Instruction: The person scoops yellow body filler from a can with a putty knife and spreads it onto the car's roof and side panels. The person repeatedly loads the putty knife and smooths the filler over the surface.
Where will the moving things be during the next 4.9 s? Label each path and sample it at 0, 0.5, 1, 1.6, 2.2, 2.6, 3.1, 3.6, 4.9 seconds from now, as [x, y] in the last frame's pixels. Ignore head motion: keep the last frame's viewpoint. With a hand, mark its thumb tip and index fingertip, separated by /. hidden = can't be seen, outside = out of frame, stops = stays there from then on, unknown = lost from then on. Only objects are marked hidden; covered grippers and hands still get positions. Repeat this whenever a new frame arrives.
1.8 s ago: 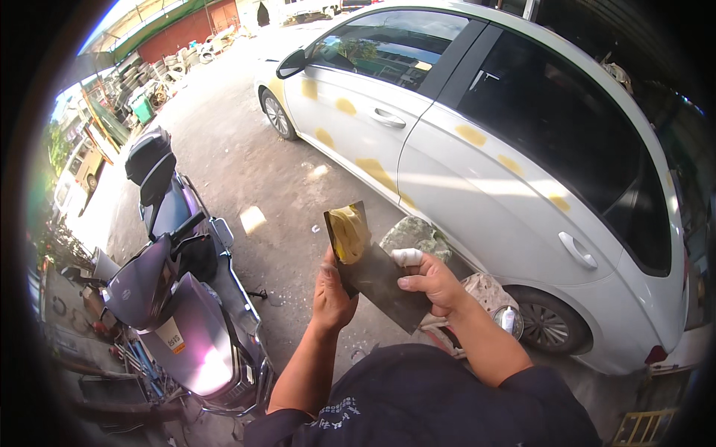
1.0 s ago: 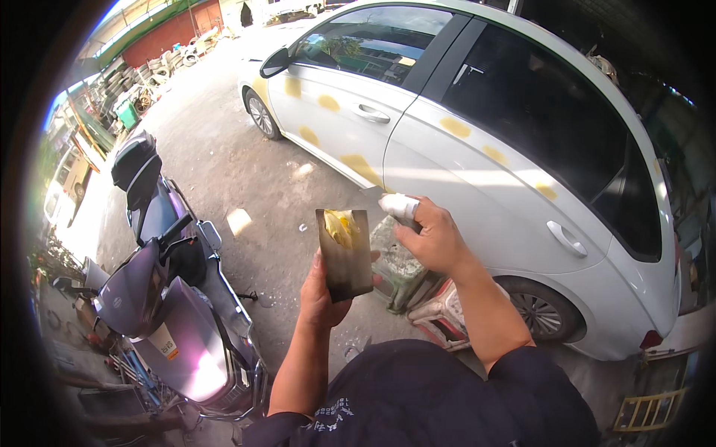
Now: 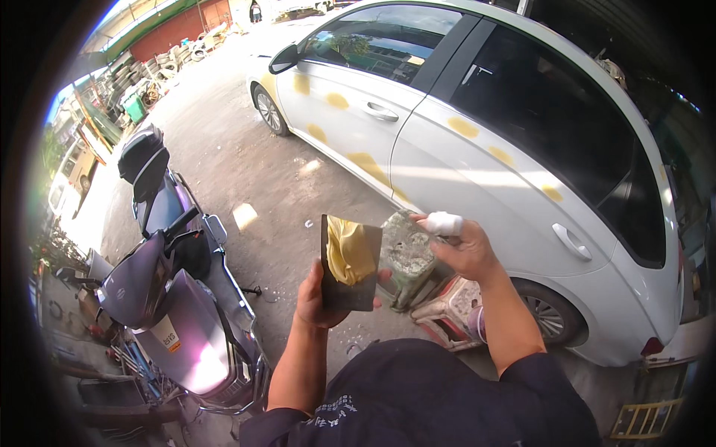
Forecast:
narrow metal putty scraper: [350, 265] [367, 256] [353, 255] [348, 260] [339, 244] [346, 250] [354, 257] [326, 238] [351, 291]
wide metal putty scraper: [420, 220] [401, 249] [397, 212] [376, 241] [401, 278] [403, 248] [392, 222] [349, 243] [364, 264]
left hand: [313, 259]/[356, 239] [349, 265]/[366, 243] [326, 256]/[359, 239] [317, 254]/[349, 238] [309, 255]/[341, 225] [350, 265]/[358, 240] [320, 257]/[358, 238] [313, 248]/[331, 226] [315, 275]/[364, 264]
right hand: [432, 250]/[420, 225] [417, 245]/[402, 215] [402, 242]/[385, 222] [403, 267]/[378, 251] [416, 270]/[405, 242] [416, 240]/[400, 209] [400, 237]/[381, 218] [379, 264]/[357, 245] [407, 279]/[381, 276]

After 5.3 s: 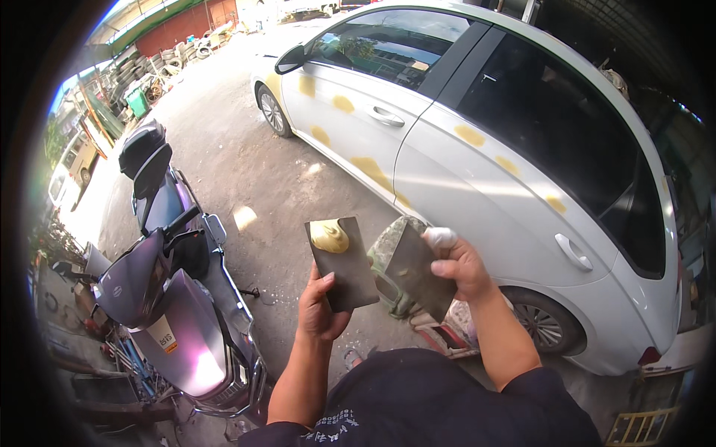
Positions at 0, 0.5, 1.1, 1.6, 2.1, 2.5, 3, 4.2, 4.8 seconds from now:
narrow metal putty scraper: [342, 264] [345, 267] [361, 282] [357, 264] [353, 266] [366, 282] [376, 253] [353, 263] [357, 253]
wide metal putty scraper: [422, 269] [419, 278] [412, 243] [402, 224] [386, 256] [414, 224] [405, 268] [388, 252] [421, 276]
left hand: [328, 276]/[336, 242] [337, 285]/[341, 246] [333, 276]/[368, 263] [336, 269]/[362, 248] [327, 264]/[354, 245] [327, 272]/[375, 257] [370, 272]/[370, 240] [330, 259]/[354, 242] [329, 258]/[362, 234]
right hand: [431, 270]/[416, 237] [427, 277]/[416, 249] [432, 262]/[421, 231] [407, 261]/[390, 241] [410, 281]/[384, 264] [436, 261]/[424, 243] [412, 261]/[399, 235] [411, 278]/[387, 262] [439, 273]/[430, 243]

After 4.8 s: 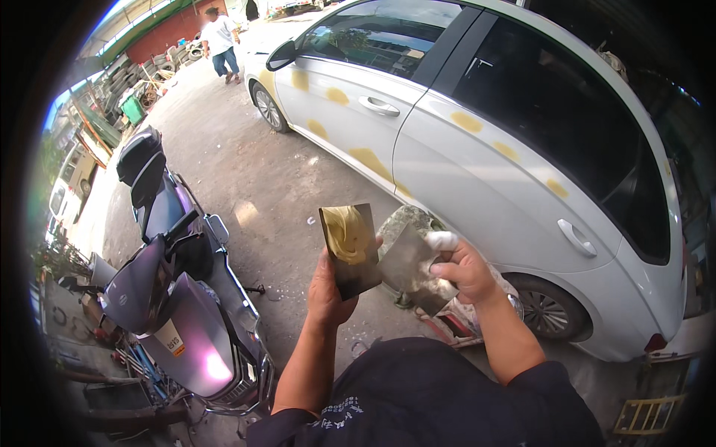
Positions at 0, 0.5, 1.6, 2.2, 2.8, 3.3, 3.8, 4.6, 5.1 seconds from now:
narrow metal putty scraper: [351, 249] [373, 268] [367, 261] [364, 269] [360, 277] [394, 274] [372, 259] [343, 250] [323, 248]
wide metal putty scraper: [417, 269] [427, 234] [427, 254] [410, 255] [401, 253] [409, 230] [377, 232] [345, 236] [325, 234]
worn green plastic stool: [407, 231] [407, 231] [407, 231] [407, 231] [407, 231] [407, 231] [407, 231] [394, 205] [359, 195]
left hand: [323, 256]/[356, 230] [351, 266]/[379, 252] [356, 276]/[360, 239] [374, 263]/[385, 243] [326, 262]/[370, 254] [381, 282]/[394, 264] [370, 264]/[371, 254] [338, 251]/[343, 250] [317, 249]/[320, 248]
right hand: [436, 266]/[425, 235] [441, 250]/[432, 219] [435, 255]/[425, 232] [420, 243]/[407, 217] [416, 261]/[395, 246] [424, 242]/[423, 221] [441, 264]/[438, 266] [420, 248]/[429, 257] [382, 219]/[389, 229]

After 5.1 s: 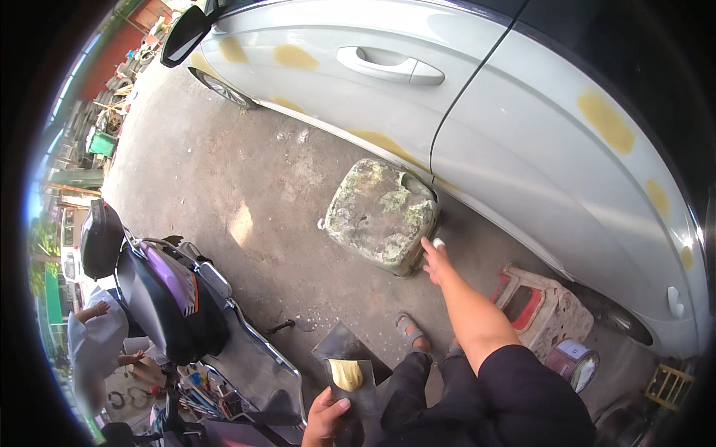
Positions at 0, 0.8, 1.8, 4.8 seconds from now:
narrow metal putty scraper: [354, 387] [307, 253] [168, 153] hidden
wide metal putty scraper: [349, 354] [304, 184] [169, 120] hidden
worn green plastic stool: [380, 215] [426, 266] stops
left hand: [346, 403]/[349, 379] [291, 286]/[308, 235] [157, 165]/[173, 144] unknown
right hand: [423, 241]/[433, 242] [484, 294]/[482, 284] unknown

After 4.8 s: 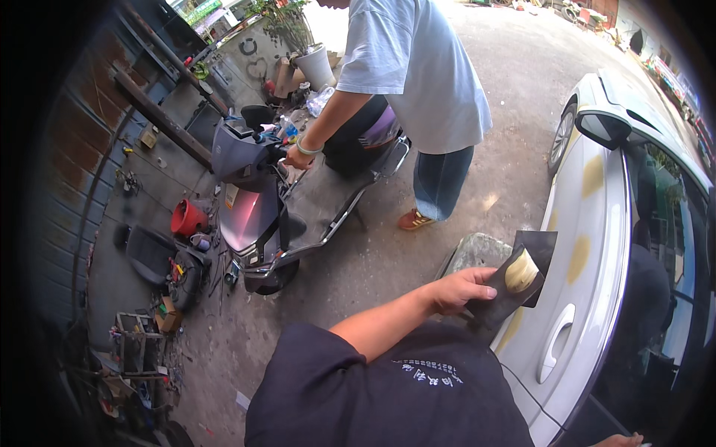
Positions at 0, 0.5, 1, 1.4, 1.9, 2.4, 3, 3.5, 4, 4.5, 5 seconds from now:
narrow metal putty scraper: hidden [467, 326] [392, 360] [329, 350] [334, 379] [338, 380] [325, 394] [309, 402] [303, 396] [299, 375] [324, 354]
wide metal putty scraper: hidden [493, 307] [414, 348] [355, 344] [352, 380] [358, 380] [339, 393] [320, 401] [314, 393] [310, 371] [334, 353]

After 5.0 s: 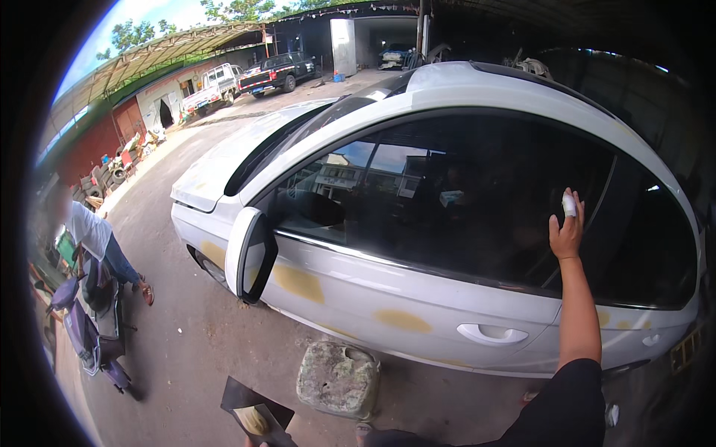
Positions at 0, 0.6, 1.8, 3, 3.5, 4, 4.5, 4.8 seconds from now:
narrow metal putty scraper: [264, 428] [192, 368] [203, 218] [203, 57] [206, 31] [199, 18] [206, 13] [187, 24]
wide metal putty scraper: [255, 405] [185, 331] [214, 191] [231, 48] [245, 22] [211, 18] [211, 4] outside
left hand: [263, 443]/[259, 422] [189, 385]/[186, 356] [196, 222]/[205, 208] [190, 56]/[212, 60] [192, 30]/[218, 36] [187, 19]/[209, 18] [192, 13]/[216, 15] [185, 25]/[207, 18]
right hand: [558, 217]/[568, 197] [553, 223]/[571, 203] [465, 84]/[480, 75] [365, 60]/[385, 55] [247, 12]/[274, 14] [220, 5]/[248, 3] outside outside

